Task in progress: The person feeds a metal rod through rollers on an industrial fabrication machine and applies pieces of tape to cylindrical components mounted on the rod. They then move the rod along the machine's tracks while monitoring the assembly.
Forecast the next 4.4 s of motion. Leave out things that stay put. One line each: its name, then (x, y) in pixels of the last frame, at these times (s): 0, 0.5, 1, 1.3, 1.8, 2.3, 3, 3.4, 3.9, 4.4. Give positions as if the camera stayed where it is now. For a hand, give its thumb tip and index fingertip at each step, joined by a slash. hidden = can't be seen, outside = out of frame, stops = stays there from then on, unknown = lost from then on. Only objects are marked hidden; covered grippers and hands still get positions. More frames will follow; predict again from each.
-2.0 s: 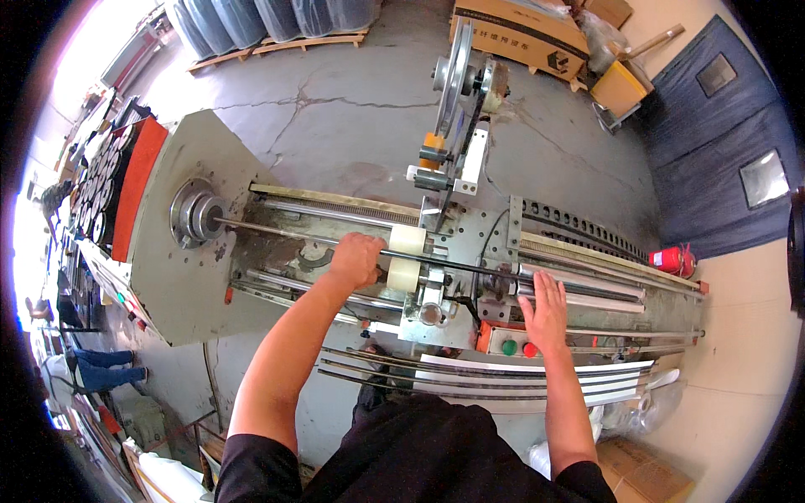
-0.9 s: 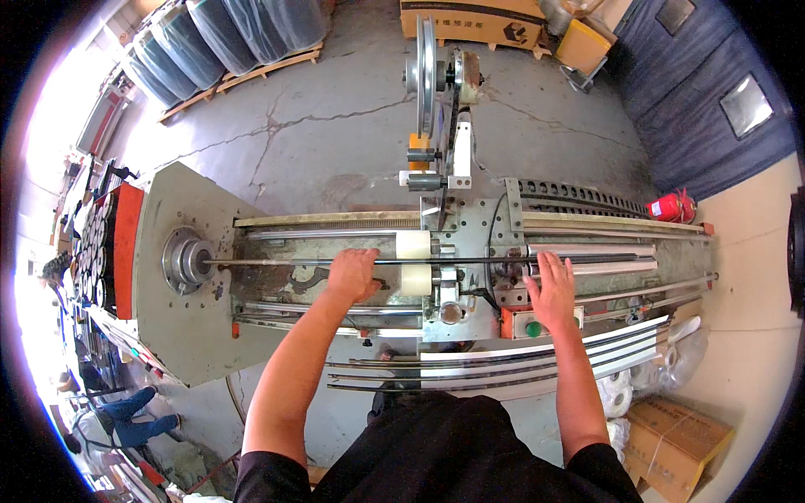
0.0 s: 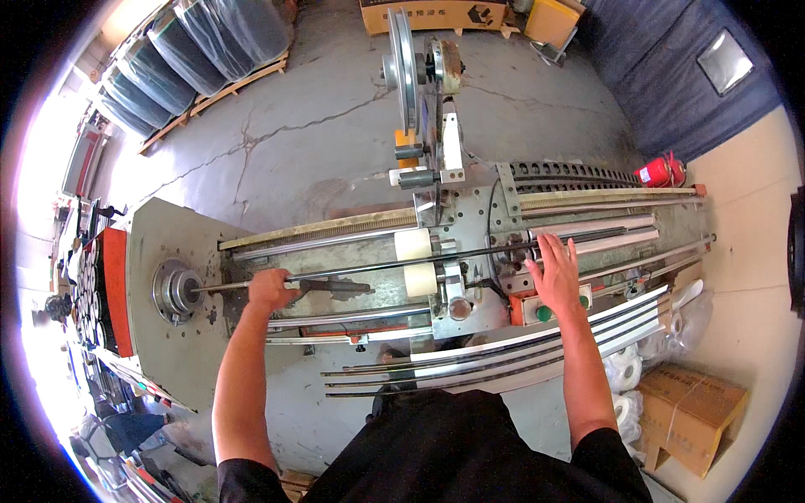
long thin dark metal rod: (413, 262) (402, 263) (388, 266) (386, 266) (383, 266) (365, 266) (375, 263) (368, 266) (361, 266) (352, 267)
left hand: (298, 294)/(289, 279) (388, 290)/(383, 263) (307, 292)/(303, 275) (265, 296)/(256, 286) (378, 291)/(374, 261) (328, 291)/(324, 260) (307, 285)/(297, 272) (389, 283)/(381, 264) (311, 284)/(310, 267) (338, 287)/(333, 263)
right hand: (528, 262)/(542, 236) (480, 272)/(494, 244) (452, 276)/(474, 247) (452, 274)/(476, 247) (452, 274)/(475, 249) (458, 271)/(478, 247) (450, 273)/(470, 245) (443, 281)/(457, 248) (451, 278)/(470, 248) (452, 276)/(472, 249)

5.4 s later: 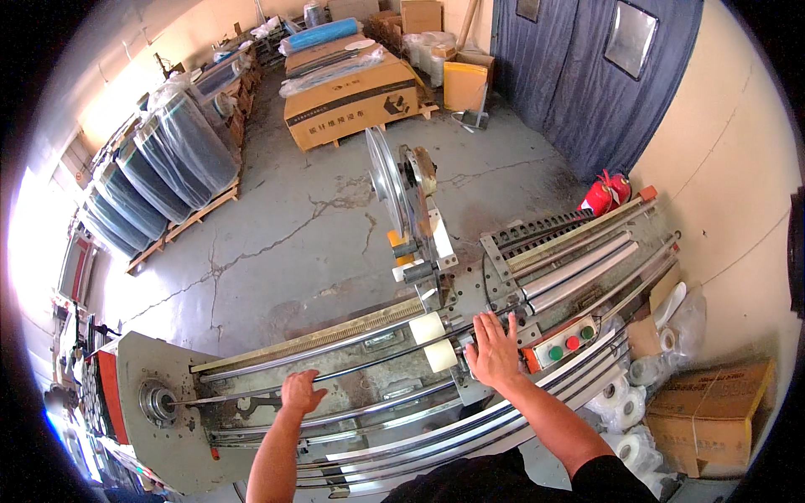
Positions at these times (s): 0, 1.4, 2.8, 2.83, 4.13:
long thin dark metal rod: (352, 368) (355, 355) (345, 354) (346, 354) (349, 337)
left hand: (326, 392)/(317, 375) (405, 358)/(394, 335) (353, 363)/(345, 346) (357, 361)/(349, 343) (416, 339)/(407, 308)
right hand: (469, 346)/(478, 319) (468, 335)/(478, 307) (421, 288)/(434, 281) (421, 289)/(434, 281) (446, 319)/(453, 321)

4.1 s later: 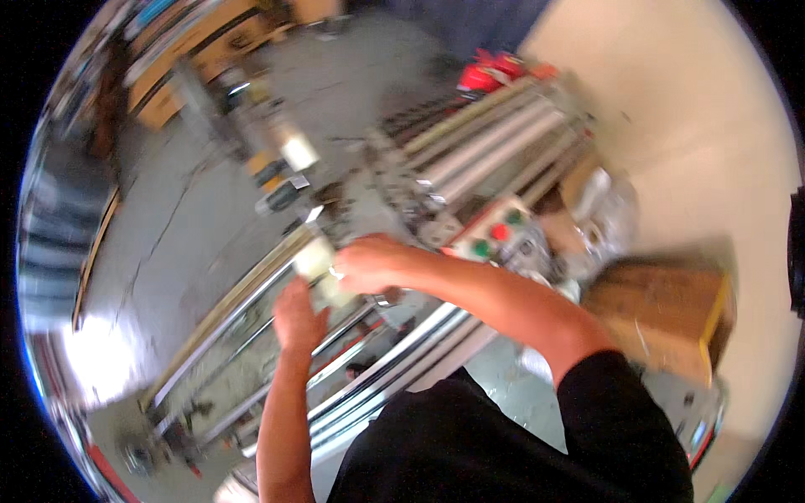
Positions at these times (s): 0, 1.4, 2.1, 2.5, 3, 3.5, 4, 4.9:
long thin dark metal rod: (252, 340) (325, 435) (329, 424) (327, 425) (323, 429) (315, 420) (305, 423) (303, 411)
small piece of white tape: hidden hidden (501, 346) (462, 367) (413, 350) (417, 347) (396, 318) (409, 323)
left hand: (326, 311)/(302, 279) (410, 352)/(371, 320) (407, 345)/(375, 311) (401, 344)/(386, 345) (408, 344)/(393, 333) (404, 334)/(403, 338) (393, 332)/(385, 333) (393, 325)/(377, 327)
right hand: (349, 281)/(359, 280) (489, 338)/(473, 333) (506, 357)/(506, 343) (469, 380)/(472, 361) (418, 356)/(428, 342) (427, 360)/(433, 347) (410, 299)/(404, 307) (429, 303)/(413, 308)

